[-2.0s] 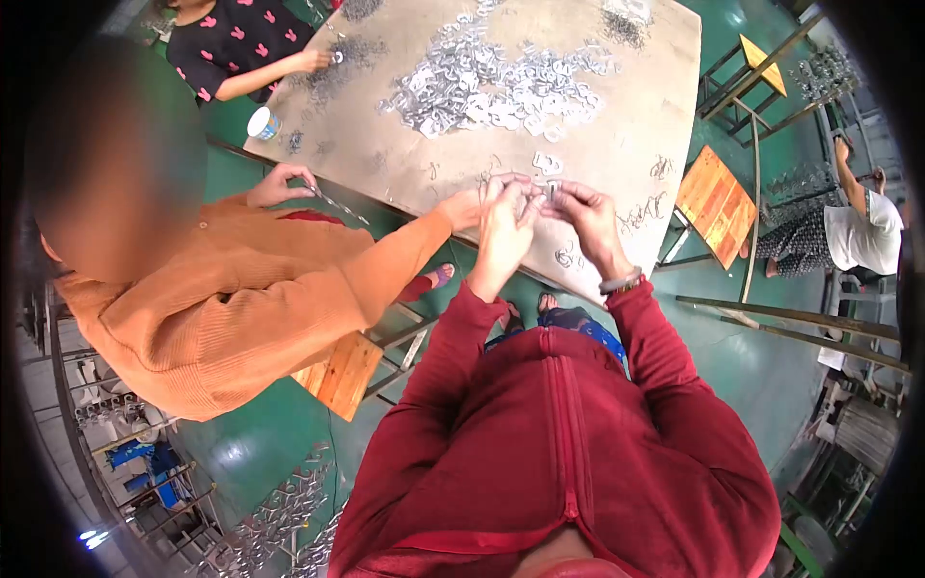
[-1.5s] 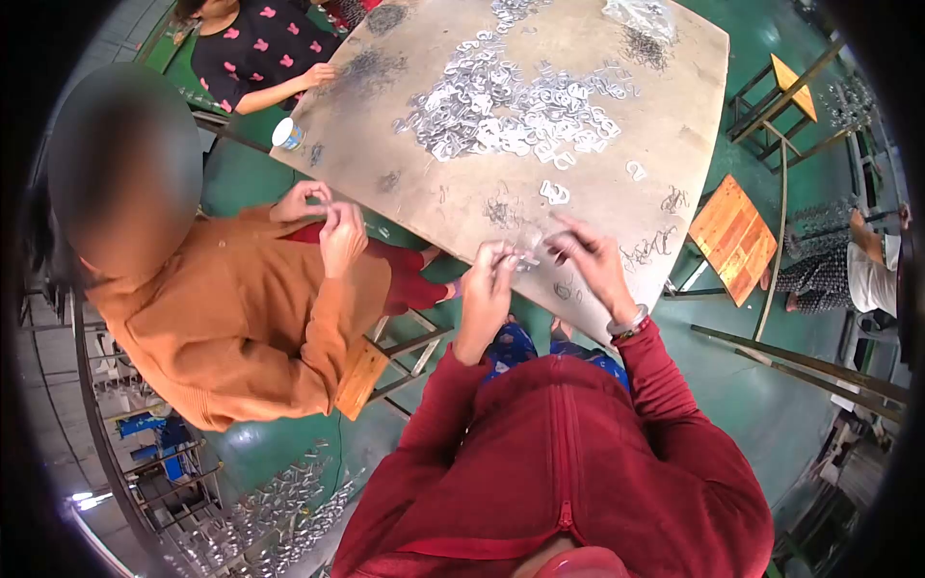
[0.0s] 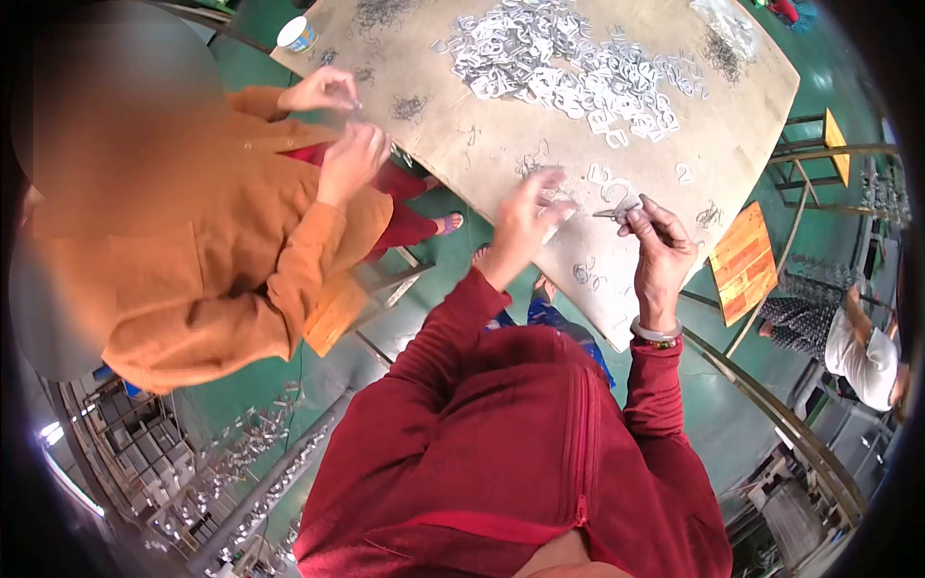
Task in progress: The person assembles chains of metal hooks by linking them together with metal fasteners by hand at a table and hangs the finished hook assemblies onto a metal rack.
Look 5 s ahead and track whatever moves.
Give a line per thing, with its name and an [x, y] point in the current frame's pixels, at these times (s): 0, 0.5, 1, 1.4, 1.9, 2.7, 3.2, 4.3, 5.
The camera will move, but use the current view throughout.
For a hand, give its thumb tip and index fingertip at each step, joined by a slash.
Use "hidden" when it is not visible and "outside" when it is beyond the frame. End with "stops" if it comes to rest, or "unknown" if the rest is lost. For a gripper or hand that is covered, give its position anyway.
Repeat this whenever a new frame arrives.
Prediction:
chain of linked metal hooks: [617, 207] [632, 209] [813, 284] [836, 352] [821, 341] [733, 275] [675, 243] [508, 258] [604, 231]
left hand: [566, 198]/[562, 180] [531, 154]/[529, 153] [639, 233]/[645, 233] [695, 241]/[695, 239] [685, 237]/[685, 229] [544, 164]/[542, 164] [603, 137]/[602, 127] [499, 250]/[493, 246] [600, 240]/[599, 227]
right hand: [634, 216]/[640, 200] [650, 225]/[658, 207] [820, 313]/[833, 293] [839, 376]/[852, 360] [823, 361]/[838, 346] [741, 298]/[751, 279] [684, 261]/[695, 236] [605, 182]/[591, 170] [624, 220]/[630, 194]

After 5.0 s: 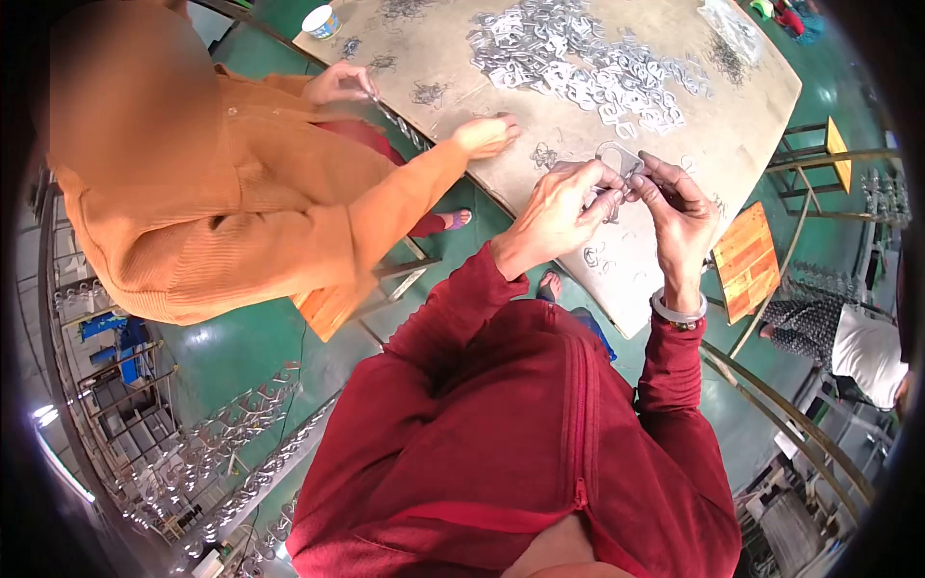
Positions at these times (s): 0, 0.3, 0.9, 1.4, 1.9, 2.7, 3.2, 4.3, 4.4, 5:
chain of linked metal hooks: [617, 191] [635, 167] [691, 189] [660, 190] [605, 146] [551, 168] [652, 132] [679, 191] [682, 188] [590, 252]
flat silver metal hook: hidden hidden hidden hidden [632, 125] [552, 118] [683, 111] hidden hidden hidden
left hand: [614, 199]/[613, 187] [595, 165]/[598, 152] [571, 142]/[572, 138] [661, 174]/[664, 162] [566, 150]/[568, 143] [547, 150]/[548, 139] [585, 111]/[593, 105] [681, 163]/[687, 155] [673, 161]/[679, 155] [574, 256]/[563, 244]
right hand: [636, 181]/[641, 158] [663, 178]/[671, 161] [720, 200]/[729, 186] [668, 193]/[678, 180] [646, 130]/[642, 118] [585, 131]/[583, 105] [699, 144]/[712, 127] [686, 181]/[691, 171] [686, 185]/[688, 174] [691, 174]/[694, 171]

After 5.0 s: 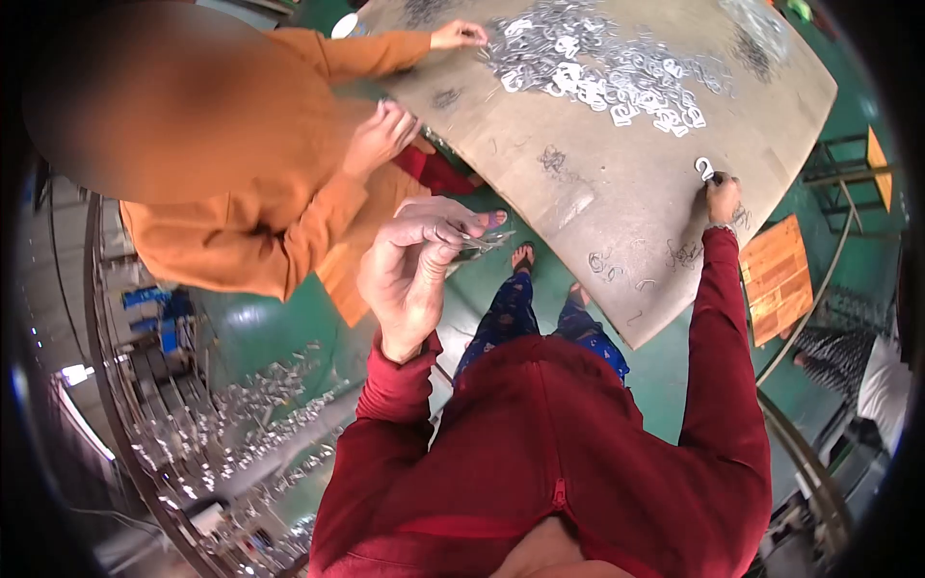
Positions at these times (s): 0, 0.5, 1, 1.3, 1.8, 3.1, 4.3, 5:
chain of linked metal hooks: [481, 243] hidden hidden hidden hidden [466, 310] [423, 220] [394, 225]
left hand: [462, 246]/[451, 235] [438, 333]/[439, 316] [480, 277]/[477, 269] [468, 270]/[462, 266] [389, 300]/[411, 290] [540, 181]/[543, 176] [417, 229]/[406, 220] [385, 235]/[384, 236]
right hand: [711, 178]/[716, 175] [634, 167]/[635, 158] [524, 266]/[501, 206] [485, 251]/[478, 221] [473, 232]/[470, 221] [475, 334]/[470, 324] [437, 231]/[434, 218] [422, 226]/[415, 215]

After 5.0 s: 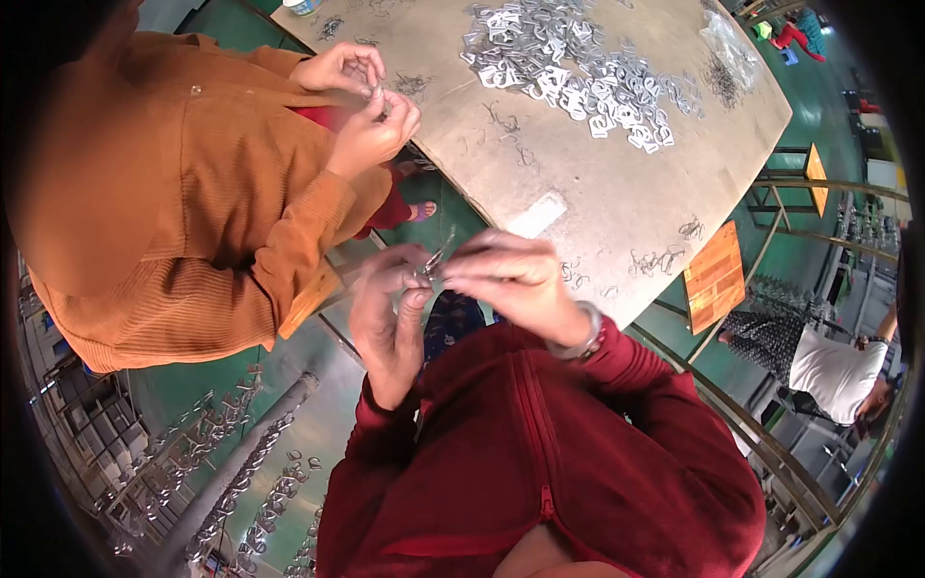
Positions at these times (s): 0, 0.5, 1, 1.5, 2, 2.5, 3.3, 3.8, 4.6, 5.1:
chain of linked metal hooks: [431, 266] [440, 285] [494, 302] [515, 294] [498, 279] [509, 303] [509, 259] [477, 272] [437, 288] [416, 306]
flat silver metal hook: hidden [596, 127] [493, 275] [517, 283] [486, 297] [503, 302] hidden hidden hidden hidden
left hand: [425, 281]/[419, 280] [427, 311]/[420, 309] [487, 313]/[485, 307] [507, 308]/[506, 304] [525, 128]/[520, 126] [534, 137]/[535, 130] [499, 251]/[505, 249] [418, 324]/[417, 316] [416, 312]/[419, 307] [401, 310]/[401, 305]
right hand: [465, 267]/[458, 254] [600, 141]/[588, 130] [514, 277]/[504, 246] [538, 303]/[538, 279] [511, 315]/[507, 296] [526, 314]/[519, 296] [535, 269]/[530, 250] [431, 520]/[353, 540] [587, 117]/[588, 106] unknown

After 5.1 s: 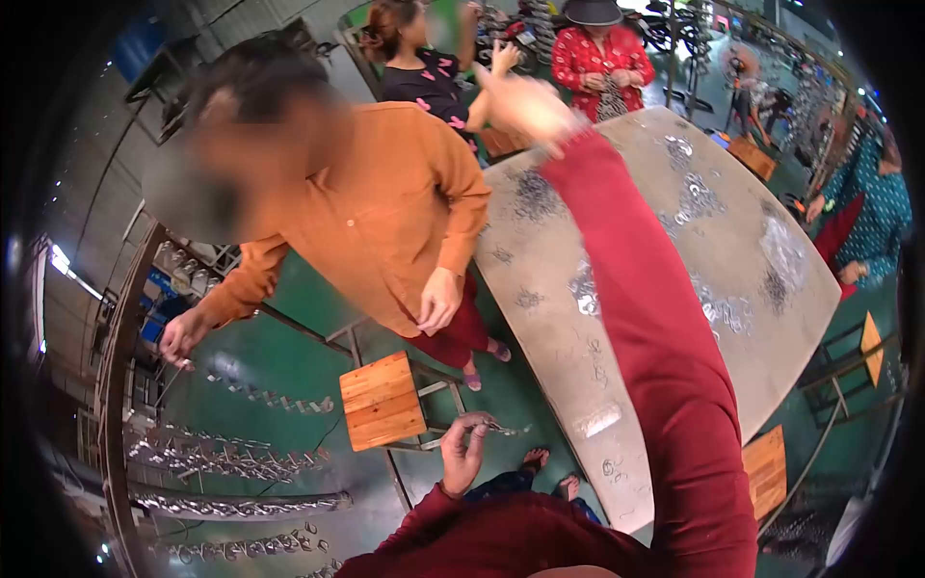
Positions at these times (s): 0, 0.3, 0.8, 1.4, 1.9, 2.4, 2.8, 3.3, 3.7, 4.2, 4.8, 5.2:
chain of linked metal hooks: [494, 426] [482, 416] [515, 409] [498, 420] [522, 424] [534, 429] [526, 426] [530, 419] [555, 419] [553, 466] [584, 496] [576, 470]
flat silver metal hook: hidden hidden hidden hidden [604, 344] [529, 404] [524, 418] [532, 412] [530, 434] [546, 465] [582, 496] hidden
left hand: [484, 425]/[485, 423] [471, 423]/[469, 419] [481, 413]/[480, 412] [475, 418]/[476, 416] [500, 419]/[502, 413] [528, 425]/[527, 421] [526, 434]/[527, 431] [522, 415]/[526, 408] [572, 314]/[576, 309] [679, 404]/[682, 403] [690, 448]/[693, 453] [686, 441]/[692, 441]
right hand: [495, 108]/[489, 78] [441, 72]/[448, 71] [563, 190]/[566, 188] [660, 342]/[676, 338] [612, 350]/[611, 344] [544, 415]/[540, 395] [540, 427]/[537, 417] [544, 425]/[541, 414] [540, 442]/[538, 431] [556, 473]/[557, 462] [583, 504]/[587, 496] [563, 493]/[564, 487]

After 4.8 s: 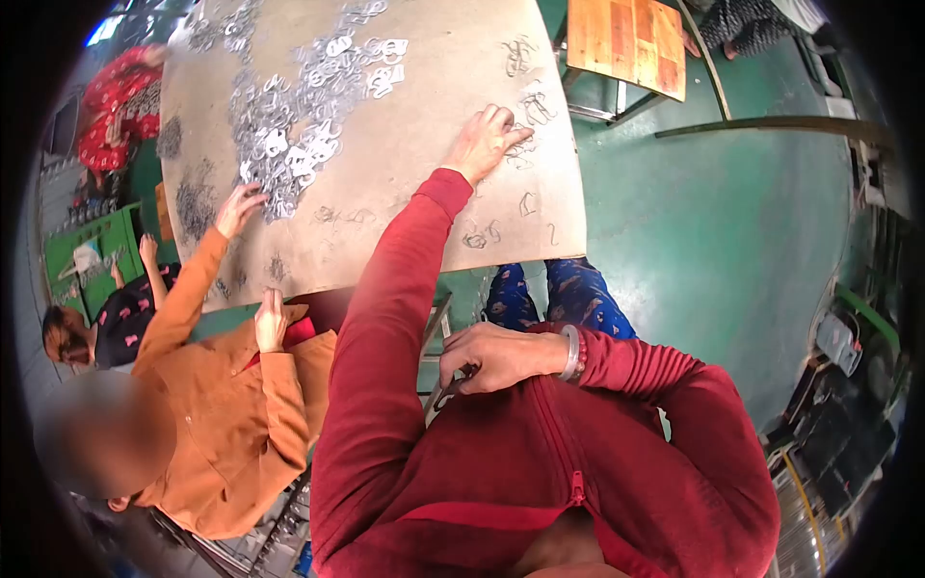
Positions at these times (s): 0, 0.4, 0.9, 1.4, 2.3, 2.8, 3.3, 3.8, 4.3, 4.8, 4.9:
chain of linked metal hooks: [451, 390] [419, 375] [390, 377] [379, 409] [324, 427] [343, 388] [355, 393] [350, 390] [353, 377] [367, 407] [365, 412]
flat silver metal hook: hidden hidden hidden hidden hidden hidden [334, 254] [337, 391] [368, 399] [365, 404] [364, 412]
left hand: [513, 141]/[526, 137] [494, 150]/[500, 140] [336, 230]/[334, 221] [327, 244]/[326, 237] [331, 427]/[328, 423] [352, 423]/[352, 424] [353, 401]/[349, 401] [364, 390]/[358, 393] [334, 252]/[334, 247] [327, 249]/[323, 236] [309, 289]/[306, 277]
right hand: [461, 393]/[452, 386] [439, 405]/[430, 403] [415, 404]/[406, 402] [385, 408]/[376, 407] [335, 425]/[329, 422] [379, 82]/[395, 61] [338, 251]/[331, 243] [341, 387]/[338, 380] [378, 390]/[369, 389] [373, 395]/[359, 390] [367, 401]/[357, 398]

